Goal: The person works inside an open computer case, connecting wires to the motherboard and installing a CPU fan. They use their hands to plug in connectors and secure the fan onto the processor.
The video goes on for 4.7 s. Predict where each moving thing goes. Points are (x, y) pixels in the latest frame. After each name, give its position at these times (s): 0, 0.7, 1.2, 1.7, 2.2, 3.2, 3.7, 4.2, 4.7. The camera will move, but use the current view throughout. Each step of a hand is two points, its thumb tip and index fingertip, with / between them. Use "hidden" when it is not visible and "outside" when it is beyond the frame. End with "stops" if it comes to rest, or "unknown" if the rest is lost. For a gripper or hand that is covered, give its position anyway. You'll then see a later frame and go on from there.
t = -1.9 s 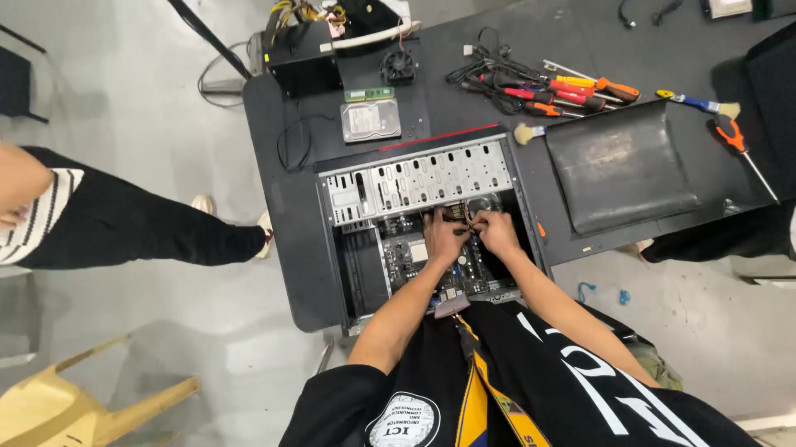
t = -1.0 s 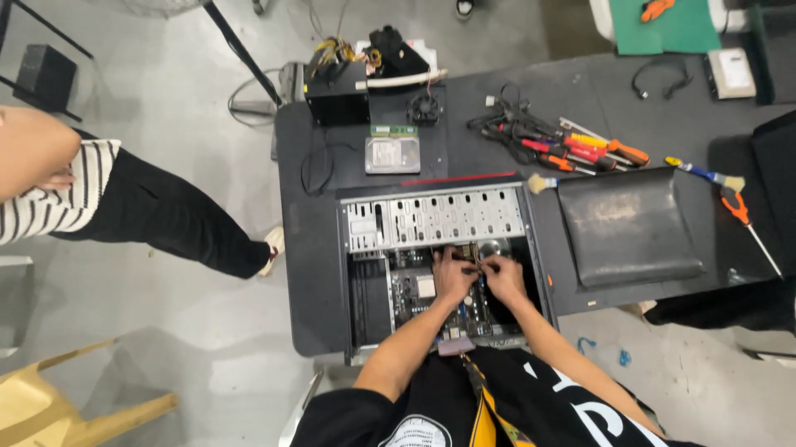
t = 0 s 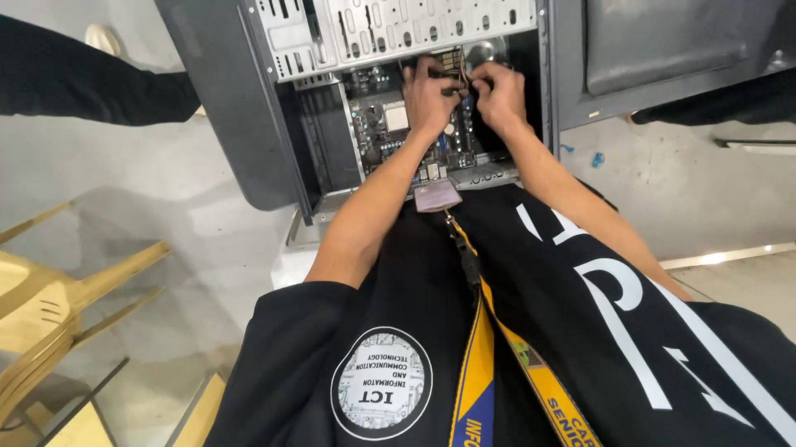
right hand: (482, 80)/(472, 78) (477, 80)/(465, 80) (477, 81)/(464, 80) (475, 83)/(467, 81) (473, 84)/(466, 82) (472, 84)/(465, 82) (474, 84)/(467, 81) (474, 82)/(467, 79) (492, 73)/(489, 70)

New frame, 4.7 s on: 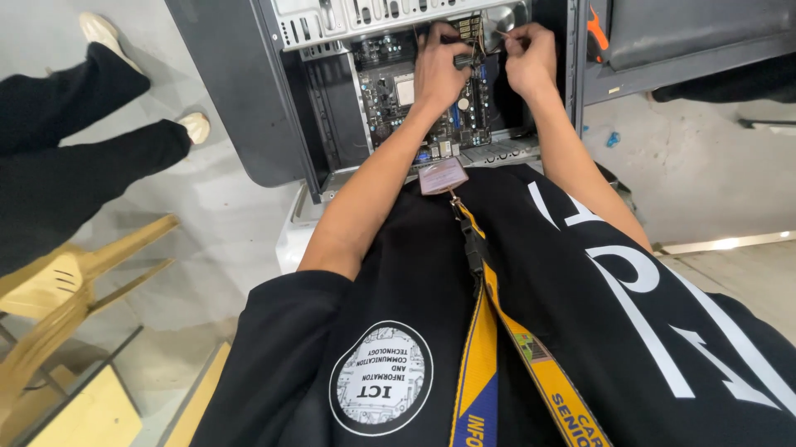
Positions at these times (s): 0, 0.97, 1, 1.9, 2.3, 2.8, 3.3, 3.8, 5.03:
thin multicolored wire bundle with connector: (488, 43) (490, 42) (490, 41) (491, 37) (500, 37) stops
left hand: (471, 70)/(475, 53) (467, 50)/(467, 46) (467, 49)/(466, 45) (483, 57)/(480, 53) (494, 19)/(492, 20) (478, 48)/(482, 35) (480, 49)/(487, 41) (479, 45)/(490, 39) (486, 48)/(492, 36)
right hand: (511, 41)/(507, 38) (499, 42)/(494, 40) (503, 39)/(495, 39) (484, 48)/(487, 40) (491, 48)/(493, 42) (491, 47)/(493, 43) (491, 47)/(493, 43) (493, 46)/(495, 43) (498, 42)/(501, 48)

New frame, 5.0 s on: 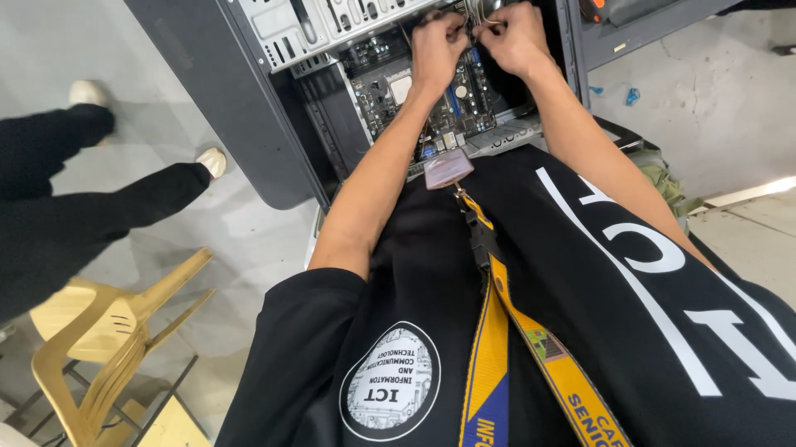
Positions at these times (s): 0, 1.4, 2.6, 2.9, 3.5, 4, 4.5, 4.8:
thin multicolored wire bundle with connector: (479, 21) (481, 36) (487, 19) (486, 18) (485, 11) (481, 10) (483, 5) (481, 1)
left hand: (464, 36)/(467, 23) (467, 33)/(459, 31) (476, 36)/(475, 45) (475, 36)/(479, 28) (469, 43)/(482, 33) stops

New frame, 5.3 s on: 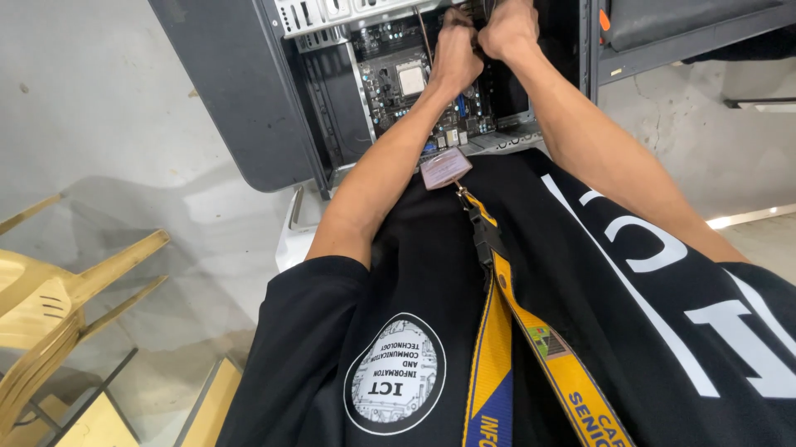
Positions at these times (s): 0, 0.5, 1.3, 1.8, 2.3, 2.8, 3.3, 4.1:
thin multicolored wire bundle with connector: (484, 16) (490, 17) (488, 23) (482, 27) (485, 27) (487, 32) (483, 26) (484, 25)
left hand: (464, 58)/(478, 51) (474, 55)/(483, 33) (476, 44)/(485, 30) (479, 54)/(478, 35) stops
right hand: (488, 36)/(501, 21) (485, 37)/(510, 32) (505, 29)/(505, 36) (498, 41)/(493, 34) (495, 37)/(490, 37) (502, 45)/(494, 34) (497, 31)/(490, 28) (485, 38)/(489, 29)

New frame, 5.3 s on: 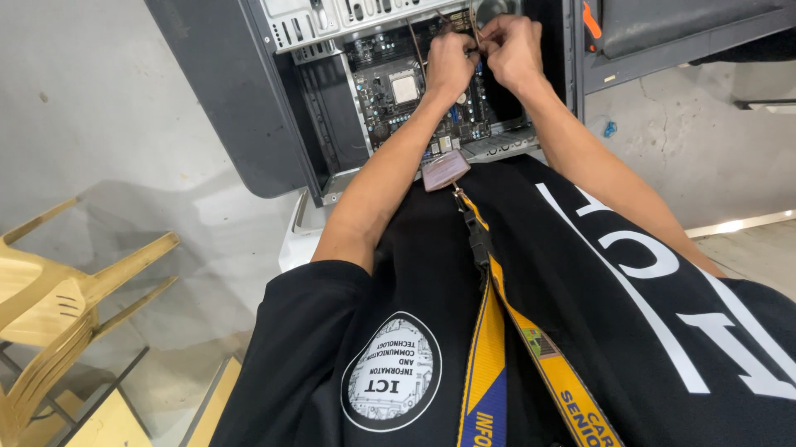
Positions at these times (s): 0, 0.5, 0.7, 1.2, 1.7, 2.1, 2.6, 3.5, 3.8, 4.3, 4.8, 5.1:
thin multicolored wire bundle with connector: (476, 34) (478, 35) (479, 41) (481, 46) (483, 39) (480, 31) (475, 35) (486, 31) (482, 23) (487, 22) (485, 29) (490, 15)
left hand: (475, 57)/(478, 46) (476, 55)/(478, 45) (478, 58)/(483, 45) (478, 55)/(478, 51) (479, 53)/(476, 48) (462, 45)/(466, 38) (464, 20)/(438, 27) (463, 18)/(464, 11) (459, 33)/(469, 16) (450, 2)/outside (457, 19)/outside (461, 4)/outside
right hand: (493, 43)/(481, 40) (489, 51)/(480, 39) (488, 54)/(480, 49) (508, 57)/(495, 57) (495, 40)/(499, 32) (501, 40)/(497, 31) (503, 49)/(483, 34) (497, 49)/(492, 49) (507, 41)/(511, 39) (501, 50)/(505, 66) (495, 63)/(496, 72) (501, 46)/(494, 60)

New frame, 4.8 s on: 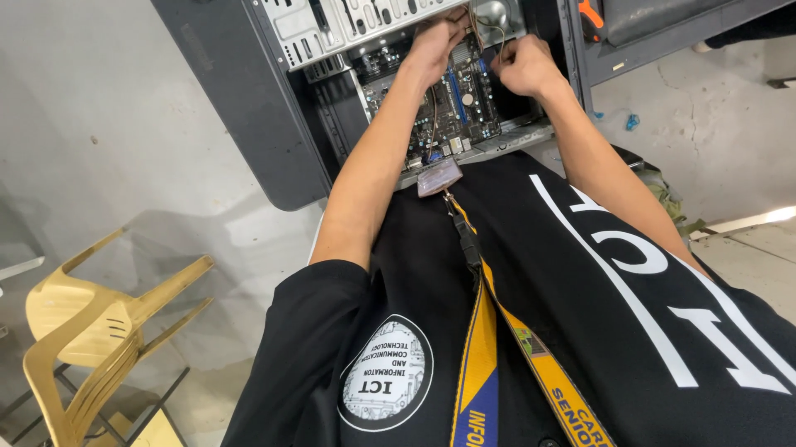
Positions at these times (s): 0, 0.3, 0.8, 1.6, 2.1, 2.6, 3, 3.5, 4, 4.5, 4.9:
thin multicolored wire bundle with connector: (486, 35) (490, 21) (470, 32) (454, 47) (431, 44) (480, 51) (476, 62) (471, 66) (470, 62) (489, 38) (496, 42)
left hand: (459, 29)/(463, 10) (460, 14)/(454, 11) (449, 21)/(448, 34) (422, 51)/(428, 54) (415, 57)/(425, 61) (465, 45)/(477, 38) (463, 72)/(471, 71) (453, 83)/(467, 75) (456, 72)/(469, 67) (456, 39)/(465, 41) (467, 38)/(475, 35)
right hand: (499, 66)/(501, 74) (504, 48)/(498, 62) (506, 36)/(494, 41) (471, 60)/(470, 38) (444, 34)/(440, 33) (513, 90)/(505, 90) (497, 102)/(494, 100) (488, 101)/(477, 99) (485, 104)/(476, 100) (536, 82)/(524, 85) (495, 89)/(507, 86)

